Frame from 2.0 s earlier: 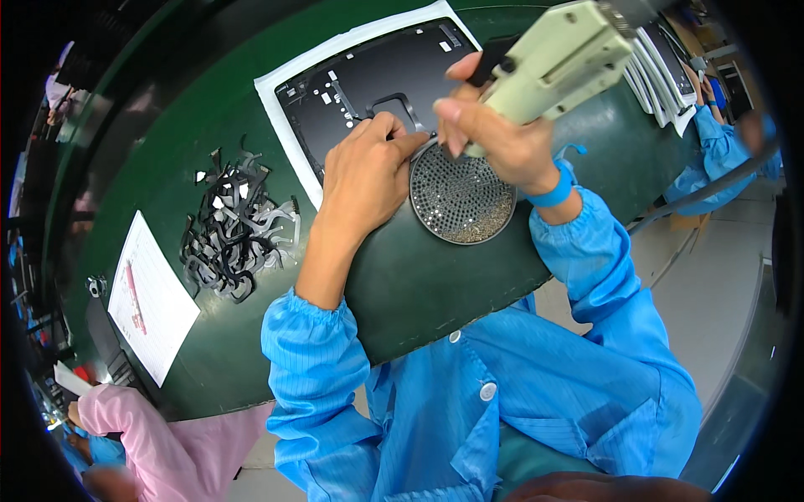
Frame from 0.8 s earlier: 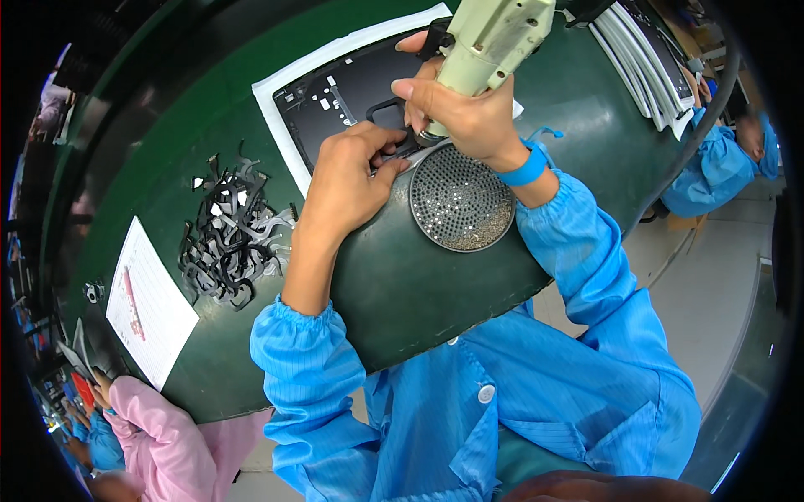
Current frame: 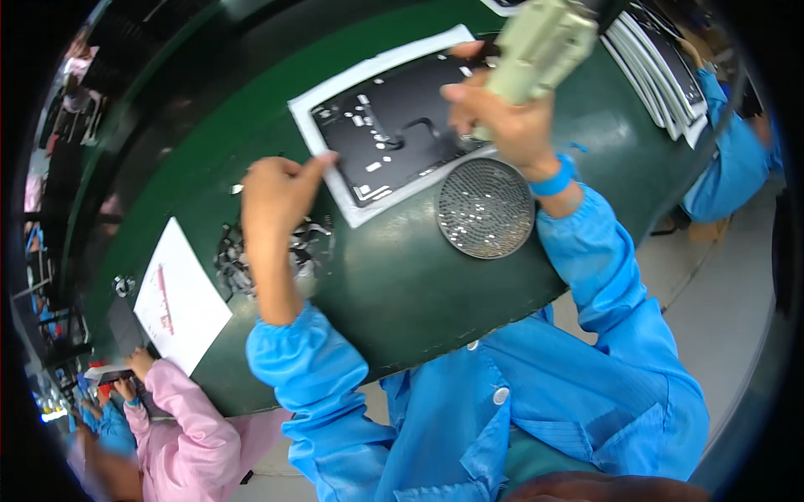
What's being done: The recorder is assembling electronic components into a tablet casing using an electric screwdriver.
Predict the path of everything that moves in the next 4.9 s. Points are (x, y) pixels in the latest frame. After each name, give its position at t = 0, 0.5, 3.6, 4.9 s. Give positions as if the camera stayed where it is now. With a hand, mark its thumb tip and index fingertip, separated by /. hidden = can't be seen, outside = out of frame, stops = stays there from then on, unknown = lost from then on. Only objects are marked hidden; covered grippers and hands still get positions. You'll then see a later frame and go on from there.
pale green electric screwdriver: (538, 53) (615, 83) (571, 26) (571, 26)
black tablet casing on white foam sheet: (396, 123) (357, 72) hidden (106, 356)
left hand: (328, 162)/(304, 183) (246, 101)/(244, 117) (352, 316)/(344, 361) (253, 234)/(254, 236)
right hand: (450, 91)/(455, 54) (544, 97)/(555, 61) (470, 152)/(550, 70) (437, 173)/(434, 116)

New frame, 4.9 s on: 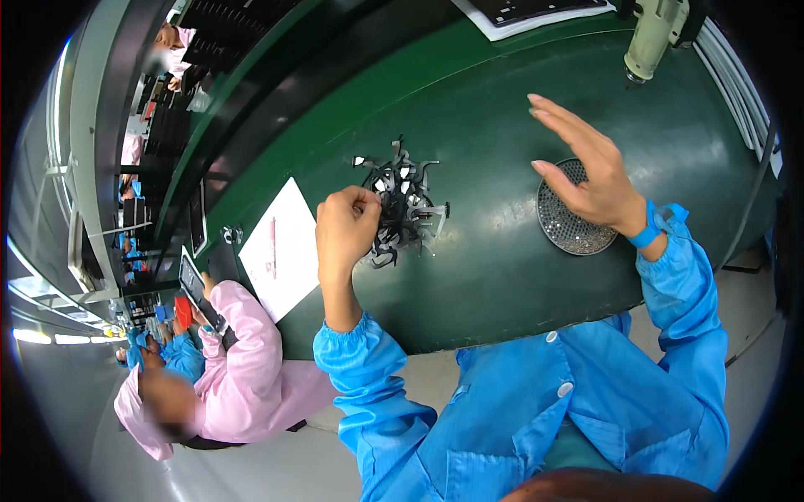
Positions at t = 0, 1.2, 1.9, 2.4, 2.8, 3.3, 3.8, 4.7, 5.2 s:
black tablet casing on white foam sheet: (534, 10) (534, 10) (534, 10) (534, 10) (450, 28) (444, 60) (512, 92) (524, 98) (533, 99)
black flex ribbon cable: hidden (520, 94) hidden hidden hidden (593, 75) (548, 74) (532, 101) (543, 107)
left hand: (371, 202)/(372, 203) (475, 160)/(474, 165) (476, 162)/(471, 167) (506, 160)/(497, 153) (516, 61)/(521, 49) (508, 73)/(507, 65) (544, 141)/(536, 132) (538, 149)/(548, 137) (540, 149)/(552, 138)
right hand: (544, 166)/(541, 113) (576, 133)/(569, 117) (608, 112)/(591, 95) (603, 143)/(595, 136) (600, 154)/(600, 150) (603, 128)/(605, 124) (575, 112)/(572, 107) (576, 139)/(562, 133) (663, 91)/(692, 73)

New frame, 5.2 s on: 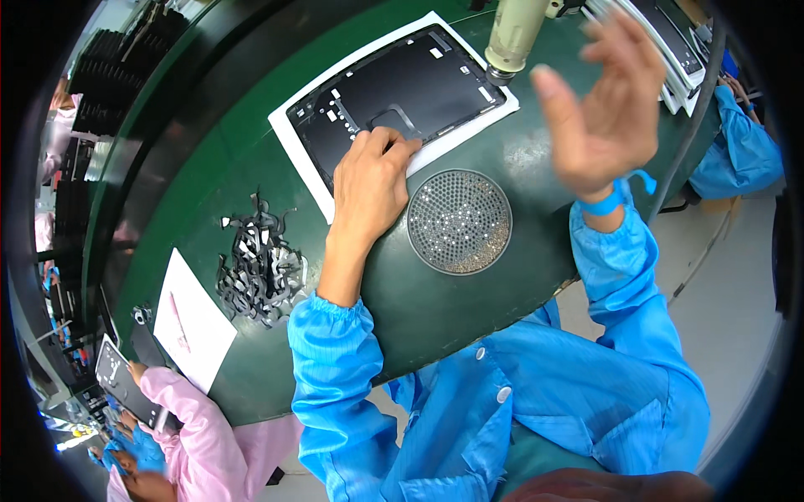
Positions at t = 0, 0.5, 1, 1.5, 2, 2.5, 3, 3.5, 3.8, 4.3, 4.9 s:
pale green electric screwdriver: (518, 28) (545, 51) (506, 81) (507, 83) (480, 50) (477, 52) (470, 57) (506, 75) (500, 75) (485, 62) (450, 61)
left hand: (405, 161)/(416, 145) (416, 170)/(429, 152) (413, 172)/(427, 155) (415, 172)/(427, 156) (414, 170)/(429, 152) (415, 172)/(430, 154) (415, 171)/(431, 153) (415, 172)/(427, 155) (415, 171)/(425, 155) (420, 171)/(417, 154) (422, 168)/(418, 153)
right hand: (536, 62)/(574, 29) (475, 101)/(468, 62) (432, 140)/(433, 108) (434, 143)/(435, 105) (405, 94)/(408, 65) (405, 98)/(408, 69) (406, 101)/(403, 71) (433, 127)/(431, 95) (436, 130)/(431, 98) (410, 96)/(408, 57) (386, 107)/(385, 77)

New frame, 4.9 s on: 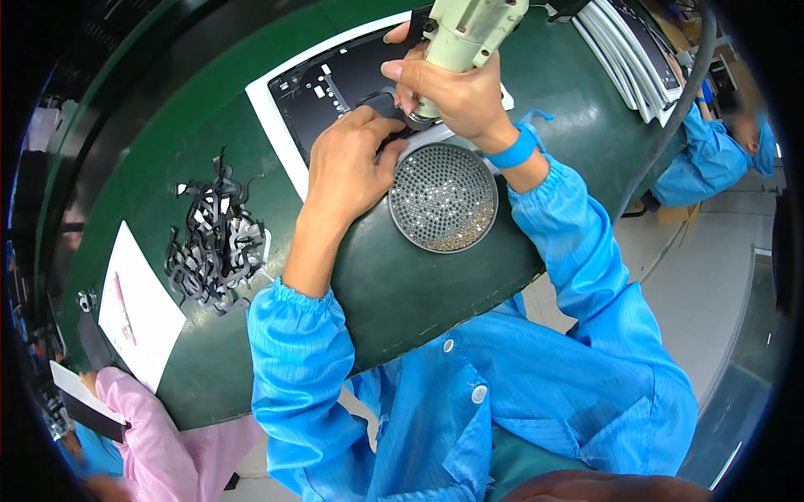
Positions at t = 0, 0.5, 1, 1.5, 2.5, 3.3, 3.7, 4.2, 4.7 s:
pale green electric screwdriver: (465, 35) (457, 43) (457, 35) (466, 58) (545, 34) (536, 34) (540, 31) (529, 26) (557, 15)
black tablet casing on white foam sheet: (364, 88) (364, 88) (364, 88) (364, 88) (375, 97) (367, 73) (290, 18) (243, 25) (192, 61)
black flex ribbon cable: (379, 93) (379, 93) (379, 93) (379, 93) (379, 100) (377, 74) (295, 14) (230, 28) hidden
left hand: (403, 145)/(400, 131) (401, 148)/(404, 134) (397, 144)/(400, 133) (398, 151)/(402, 141) (305, 169)/(279, 191) (300, 121)/(284, 140) (202, 59)/(192, 72) (184, 77)/(159, 87) unknown
right hand: (388, 70)/(392, 42) (385, 79)/(386, 53) (381, 80)/(384, 48) (396, 87)/(401, 56) (495, 54)/(510, 54) (493, 84)/(495, 82) (498, 74)/(494, 76) (477, 73)/(483, 71) (486, 45)/(487, 50)

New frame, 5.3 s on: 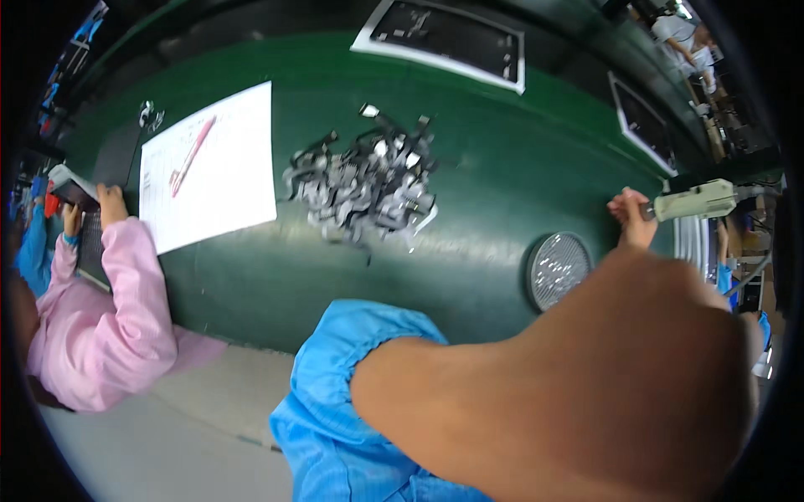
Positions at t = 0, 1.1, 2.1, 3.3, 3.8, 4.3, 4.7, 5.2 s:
pale green electric screwdriver: (695, 202) (682, 204) (646, 209) hidden hidden hidden hidden hidden
black flex ribbon cable: hidden hidden hidden (427, 178) (433, 181) (439, 171) (436, 168) (468, 135)
left hand: (663, 417)/(632, 409) (700, 371)/(653, 375) outside/(568, 476) (423, 161)/(411, 135) (428, 149)/(425, 139) (422, 139)/(425, 132) (417, 125)/(424, 121) (404, 97)/(405, 86)
right hand: (628, 192)/(624, 193) (616, 194)/(615, 197) (611, 195)/(610, 193) (608, 195)/(606, 191) stops

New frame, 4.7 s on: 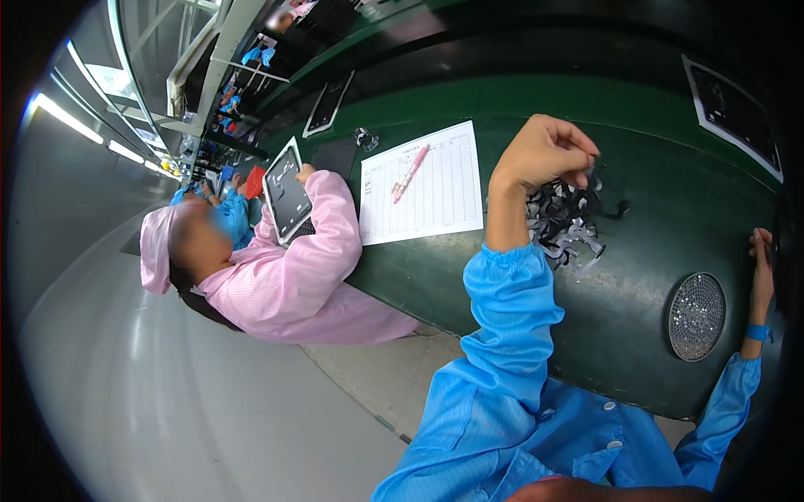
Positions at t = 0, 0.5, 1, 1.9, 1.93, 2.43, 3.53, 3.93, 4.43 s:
black tablet casing on white foam sheet: (732, 113) (732, 113) (732, 113) (732, 113) (732, 113) (732, 113) (732, 113) (723, 108) (778, 212)
black flex ribbon cable: (603, 198) (619, 172) (644, 182) (680, 200) (693, 188) hidden (712, 252) (705, 249) (727, 253)
left hand: (586, 161)/(592, 156) (568, 140)/(569, 129) (565, 154)/(568, 142) (642, 187)/(648, 177) (643, 192)/(650, 182) (575, 175)/(573, 164) (666, 173)/(661, 145) (667, 120)/(665, 111) (709, 212)/(714, 205)
right hand: (759, 237)/(757, 231) (758, 235)/(756, 229) (764, 239)/(765, 233) (697, 195)/(689, 183) (701, 193)/(693, 182) (723, 204)/(725, 201) (736, 244)/(735, 247) (726, 241)/(723, 237) (751, 247)/(750, 240)

